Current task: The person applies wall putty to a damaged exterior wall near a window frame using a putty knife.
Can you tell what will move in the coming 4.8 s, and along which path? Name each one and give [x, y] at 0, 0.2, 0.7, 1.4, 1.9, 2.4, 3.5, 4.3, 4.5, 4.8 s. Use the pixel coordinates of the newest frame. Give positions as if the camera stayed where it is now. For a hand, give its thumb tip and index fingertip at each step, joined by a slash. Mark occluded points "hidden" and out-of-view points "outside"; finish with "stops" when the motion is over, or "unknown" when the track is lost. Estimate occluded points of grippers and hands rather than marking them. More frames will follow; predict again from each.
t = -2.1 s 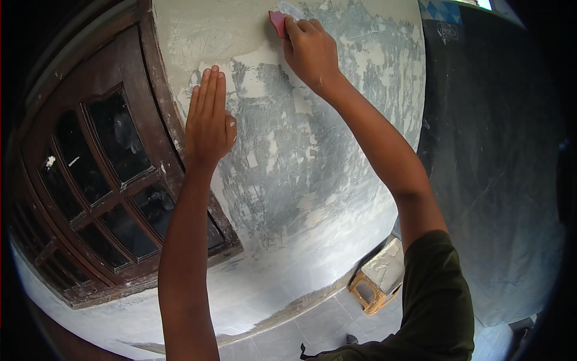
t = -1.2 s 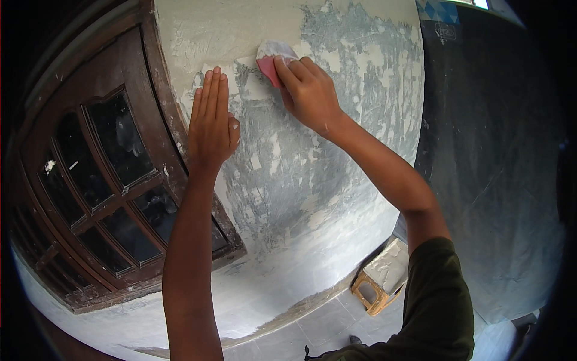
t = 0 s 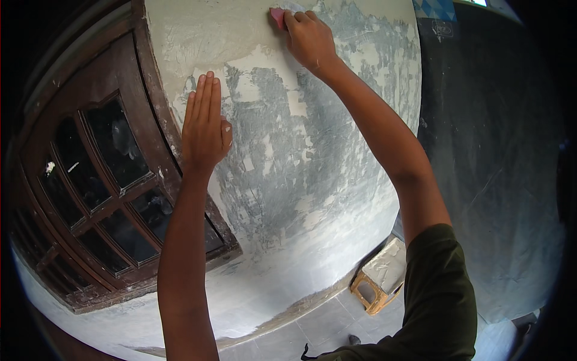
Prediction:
red plastic putty knife: [283, 14] [254, 82] [248, 109] [390, 215] [410, 244] [404, 274] [414, 283] [408, 274] [401, 282] [396, 279]
right hand: [287, 36]/[283, 22] [268, 101]/[257, 83] [265, 129]/[252, 108] [394, 218]/[388, 215] [414, 246]/[411, 247] [409, 273]/[409, 274] [416, 286]/[414, 287] [411, 269]/[409, 271] [404, 277]/[402, 279] [399, 276]/[398, 276]

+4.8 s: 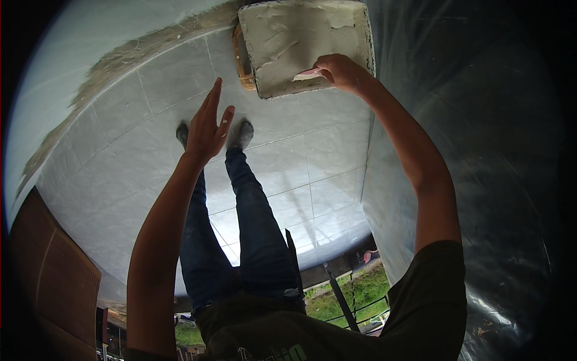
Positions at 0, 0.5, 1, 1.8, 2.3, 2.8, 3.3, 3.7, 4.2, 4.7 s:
red plastic putty knife: [308, 74] [289, 86] [295, 74] [289, 77] [281, 77] [351, 45] [310, 92] [270, 110] [234, 74] hidden
right hand: [319, 74]/[317, 73] [302, 84]/[296, 83] [304, 73]/[302, 72] [297, 71]/[292, 70] [291, 74]/[280, 72] [357, 65]/[355, 53] [315, 96]/[314, 90] [279, 114]/[276, 109] [260, 95]/[249, 69] unknown

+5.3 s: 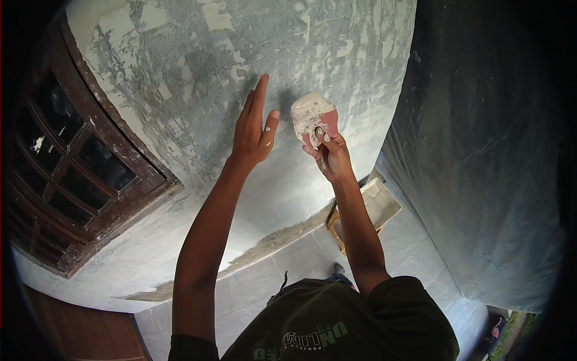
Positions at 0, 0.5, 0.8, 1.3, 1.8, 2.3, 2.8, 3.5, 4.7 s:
red plastic putty knife: [315, 118] [305, 42] outside outside outside outside outside outside outside
left hand: [275, 112]/[262, 78] [252, 45]/[234, 10] outside [190, 16]/outside [190, 19]/outside [186, 17]/outside [185, 17]/outside [188, 13]/outside [182, 18]/outside
right hand: [320, 131]/[313, 123] [311, 56]/[302, 48] outside outside outside outside outside outside outside

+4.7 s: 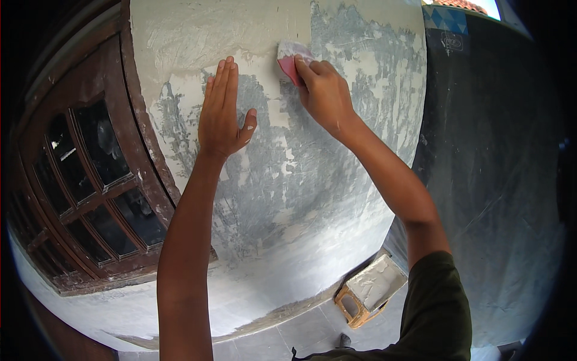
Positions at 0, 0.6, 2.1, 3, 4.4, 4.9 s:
red plastic putty knife: [293, 60] [298, 15] [300, 2] [287, 40] [277, 57] [288, 40]
left hand: [251, 106]/[233, 62] [234, 99]/[225, 54] [232, 97]/[215, 54] [230, 96]/[214, 53] [227, 98]/[213, 54] unknown
right hand: [305, 83]/[299, 59] [302, 41]/[300, 22] [306, 17]/[308, 12] [296, 64]/[290, 46] [289, 79]/[283, 62] [293, 67]/[288, 47]

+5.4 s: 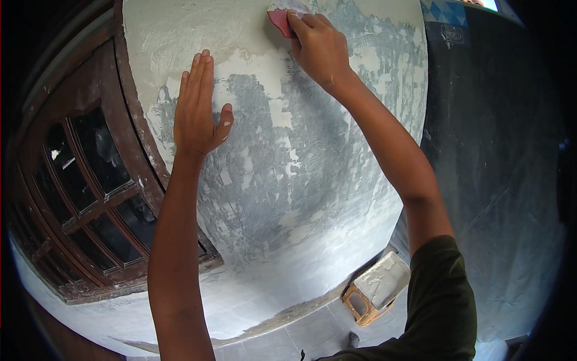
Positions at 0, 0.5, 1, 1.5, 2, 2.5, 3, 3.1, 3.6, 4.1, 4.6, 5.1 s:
red plastic putty knife: [284, 18] [300, 14] [293, 18] [286, 29] [282, 26] [280, 31] [292, 10] [299, 25] [300, 17] stops
right hand: [297, 43]/[289, 25] [309, 40]/[301, 20] [303, 44]/[294, 23] [300, 55]/[290, 33] [295, 50]/[287, 33] [289, 49]/[287, 39] [301, 30]/[298, 15] [307, 43]/[302, 27] [314, 34]/[305, 15] [313, 33]/[303, 11] [307, 33]/[302, 13] [308, 38]/[305, 24]

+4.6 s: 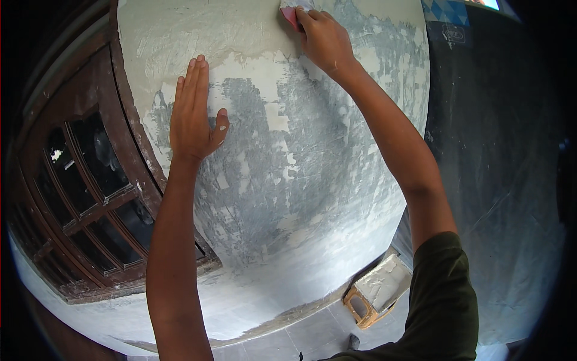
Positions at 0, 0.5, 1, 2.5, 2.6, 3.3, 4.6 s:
red plastic putty knife: [293, 12] [293, 16] [269, 19] [288, 27] [284, 37] [269, 44] [282, 44]
left hand: [223, 105]/[204, 60] [222, 103]/[202, 60] [224, 102]/[201, 59] [221, 104]/[201, 60] [222, 104]/[201, 60] [217, 103]/[196, 60] [223, 83]/[214, 36]
right hand: [303, 34]/[298, 13] [304, 39]/[301, 24] [283, 41]/[279, 26] [298, 45]/[291, 27] [296, 53]/[289, 35] [284, 68]/[273, 42] [287, 63]/[291, 57]

